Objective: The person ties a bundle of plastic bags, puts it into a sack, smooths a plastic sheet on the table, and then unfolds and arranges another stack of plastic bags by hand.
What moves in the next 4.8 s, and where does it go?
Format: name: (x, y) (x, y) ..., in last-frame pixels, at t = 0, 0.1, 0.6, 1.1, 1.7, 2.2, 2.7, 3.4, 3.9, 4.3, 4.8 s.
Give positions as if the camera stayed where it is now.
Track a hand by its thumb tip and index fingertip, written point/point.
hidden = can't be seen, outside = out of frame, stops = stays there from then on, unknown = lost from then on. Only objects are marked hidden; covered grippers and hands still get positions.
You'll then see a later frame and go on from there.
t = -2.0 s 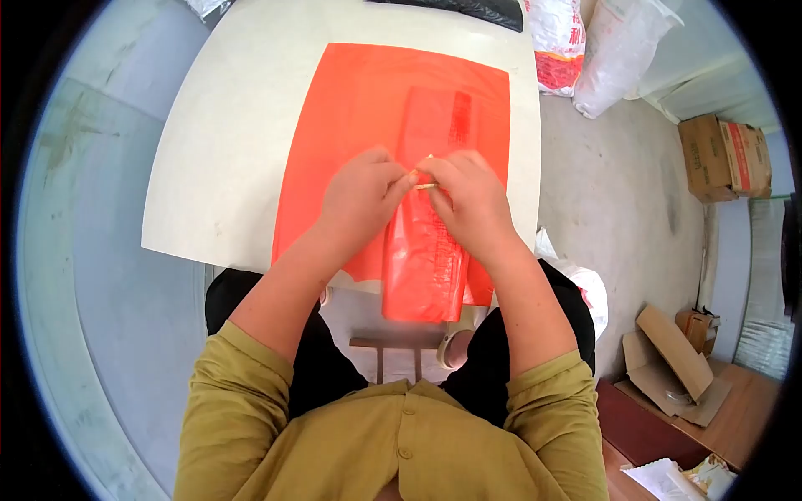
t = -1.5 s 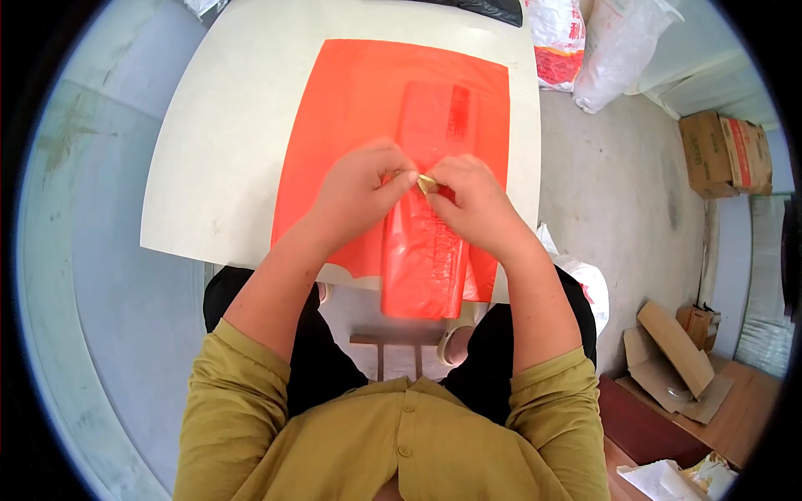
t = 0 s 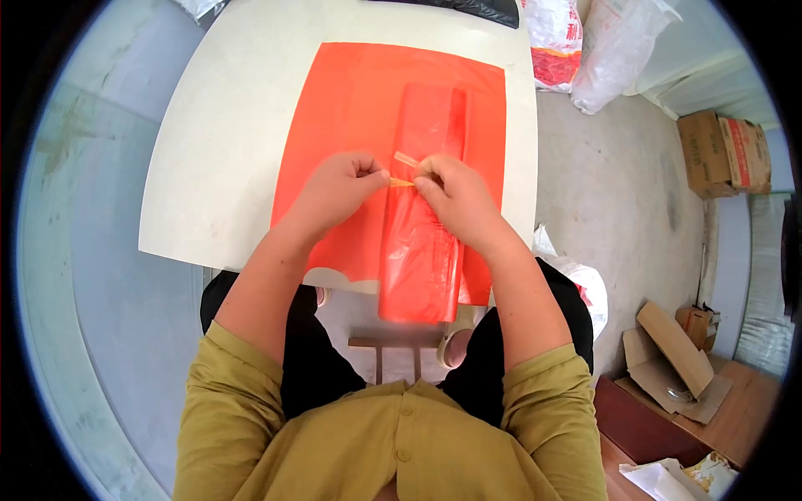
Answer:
bundle of red plastic bags: (424, 208) (423, 208) (423, 212) (424, 211) (425, 210) (426, 212) (427, 210) (397, 208) (405, 205) (413, 187) (416, 196)
yellow tie string: (402, 182) (403, 182) (414, 178) (423, 183) (426, 184) (424, 189) (422, 188) (395, 175) (405, 175) (414, 163) (417, 170)
left hand: (383, 175)/(380, 185) (393, 178)/(390, 189) (403, 170)/(406, 162) (412, 180)/(410, 186) (415, 187)/(410, 193) (416, 180)/(413, 189) (390, 169)/(380, 168) (383, 170)/(400, 183) (384, 176)/(398, 181) (401, 182)/(391, 160) (400, 184)/(379, 162)
right hand: (420, 178)/(425, 182) (414, 183)/(418, 184) (420, 176)/(422, 183) (422, 189)/(427, 179) (431, 185)/(427, 179) (430, 192)/(422, 187) (454, 207)/(451, 196) (435, 186)/(449, 139) (435, 187)/(459, 150) (433, 183)/(448, 139) (436, 182)/(445, 154)

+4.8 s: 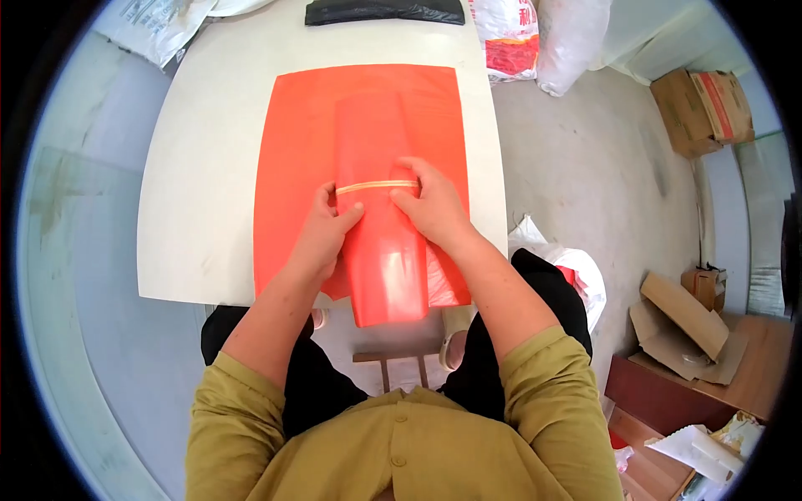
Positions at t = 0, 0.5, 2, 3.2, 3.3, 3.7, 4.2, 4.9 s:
left hand: (361, 201)/(342, 183) (357, 204)/(344, 184) (341, 194)/(348, 181) (327, 183)/(340, 177) (324, 185)/(336, 178) (341, 197)/(348, 184) (336, 195)/(344, 183) (332, 192)/(341, 183)
right hand: (396, 192)/(403, 163) (396, 196)/(405, 164) (433, 271)/(425, 218) (415, 292)/(420, 273) (408, 289)/(417, 270) (414, 284)/(428, 265) (414, 284)/(431, 259) (410, 281)/(427, 229)

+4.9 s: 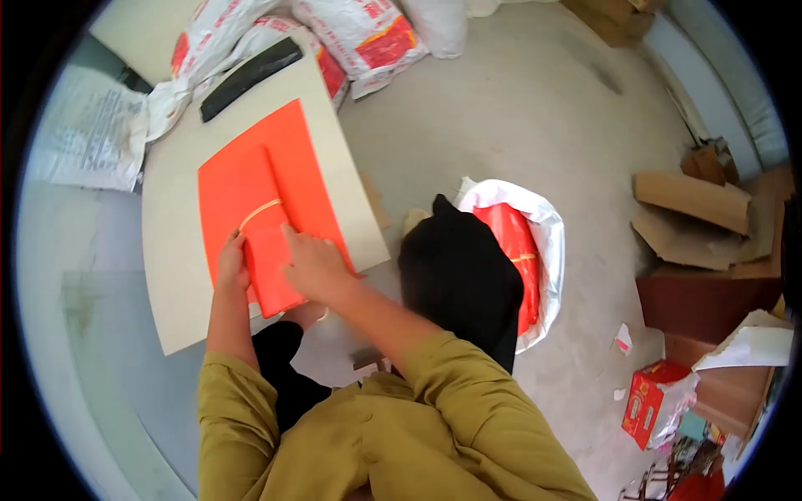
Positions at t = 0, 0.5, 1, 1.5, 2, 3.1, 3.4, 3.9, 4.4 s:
bundle of red plastic bags: (266, 229) (270, 239) (284, 276) (295, 294) (316, 309) (430, 283) (558, 266) (513, 314) (511, 320)
yellow tie string: (259, 210) (263, 218) (275, 256) (286, 276) (303, 293) (421, 231) (567, 240) (513, 309) (510, 316)
left hand: (242, 231)/(249, 222) (251, 244)/(256, 239) (295, 321)/(284, 303) (311, 342)/(299, 325) (339, 360)/(334, 339) (362, 401)/(373, 365) (358, 383)/(374, 356) (366, 353)/(387, 346) (363, 340)/(384, 339)
right hand: (290, 270)/(292, 227) (281, 270)/(299, 217) (303, 308)/(306, 253) (314, 317)/(314, 268) (326, 315)/(319, 269) (443, 267)/(446, 206) (578, 275)/(591, 216) (516, 324)/(525, 300) (514, 332)/(522, 307)

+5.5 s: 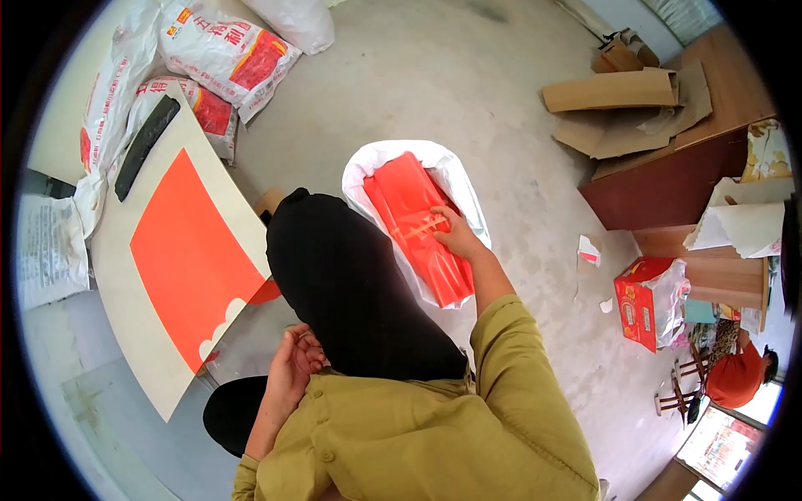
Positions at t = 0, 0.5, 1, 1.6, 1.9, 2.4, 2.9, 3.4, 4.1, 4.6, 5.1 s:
bundle of red plastic bags: (425, 229) (420, 228) (403, 246) (411, 228) (407, 211) (407, 200) (405, 182) (404, 189) (416, 200) (419, 208) (412, 219)
yellow tie string: (422, 227) (421, 227) (441, 231) (430, 224) hidden hidden hidden hidden (420, 223) (427, 215) (426, 218)
left hand: (286, 330)/(307, 327) (290, 332)/(311, 328) (287, 337)/(308, 330) (283, 338)/(304, 329) (293, 329)/(304, 322) (322, 203)/(328, 172) (383, 159)/(382, 145) (378, 146)/(378, 139) (360, 165)/(360, 152) (246, 201)/(245, 179) (205, 289)/(192, 272)
right hand: (436, 235)/(432, 213) (438, 233)/(433, 210) (441, 242)/(437, 220) (439, 230)/(434, 205) (411, 224)/(418, 193) (392, 219)/(403, 186) (393, 218)/(399, 187) (392, 192)/(403, 166) (420, 250)/(429, 223) (441, 241)/(436, 216) (418, 258)/(411, 232)

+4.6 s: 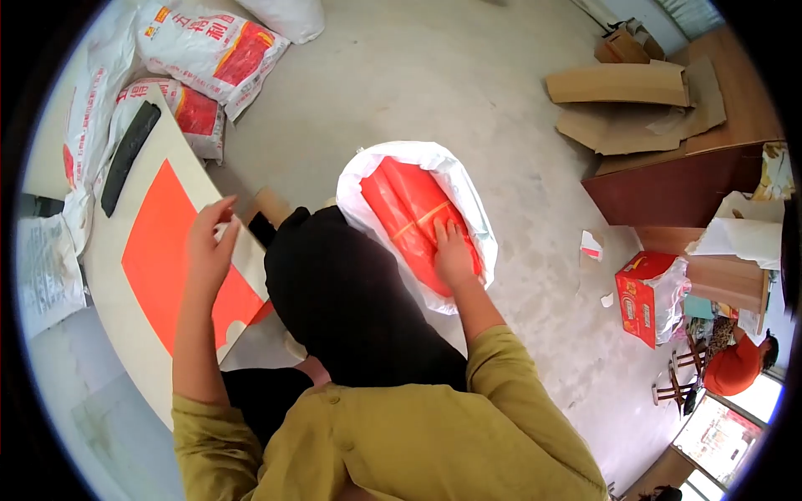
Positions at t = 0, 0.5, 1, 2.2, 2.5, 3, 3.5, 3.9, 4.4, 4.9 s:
bundle of red plastic bags: (424, 222) (417, 235) (408, 245) (319, 241) (319, 241) (319, 241) (394, 218) (413, 211) (413, 178) hidden
left hand: (235, 225)/(232, 200) (202, 312)/(187, 295) (202, 312)/(187, 297) (200, 322)/(180, 309) (205, 319)/(188, 305) (203, 314)/(185, 300) (203, 313)/(186, 298) (202, 315)/(184, 300) (200, 319)/(181, 306) (200, 321)/(183, 310)
right hand: (445, 247)/(439, 220) (421, 264)/(413, 238) (456, 247)/(447, 219) (454, 293)/(451, 288) (489, 316)/(486, 312) (509, 316)/(513, 311) (432, 229)/(444, 202) (423, 245)/(439, 228) (413, 233)/(420, 216) (470, 267)/(475, 259)

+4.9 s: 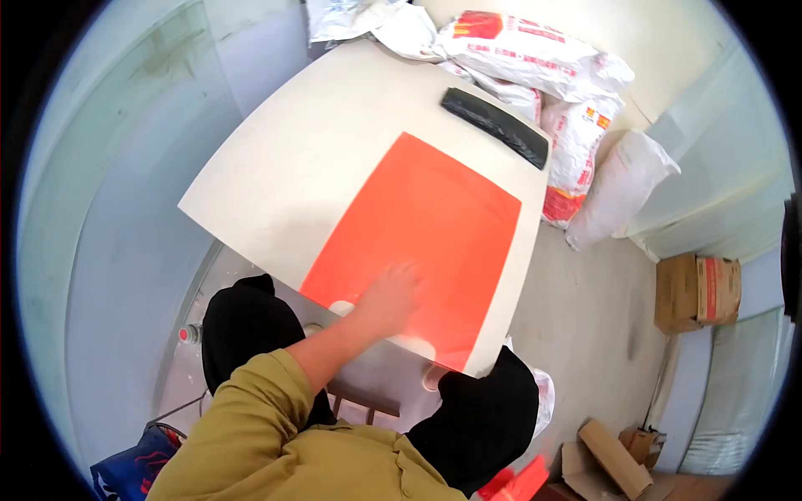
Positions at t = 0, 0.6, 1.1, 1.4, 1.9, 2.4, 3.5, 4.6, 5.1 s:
left hand: (419, 306)/(423, 280) (420, 308)/(424, 279) (420, 307)/(424, 279) (418, 308)/(421, 280) (418, 311)/(421, 281) (401, 309)/(417, 280) (385, 275)/(389, 257) (390, 314)/(401, 281) (389, 336)/(405, 287)
right hand: (494, 464)/(493, 462) (482, 441)/(480, 440) (482, 443)/(479, 441) (482, 445)/(479, 444) (488, 453)/(484, 453) (496, 346)/(514, 315) (439, 186)/(457, 168) (538, 401)/(551, 391) (545, 404)/(553, 399)

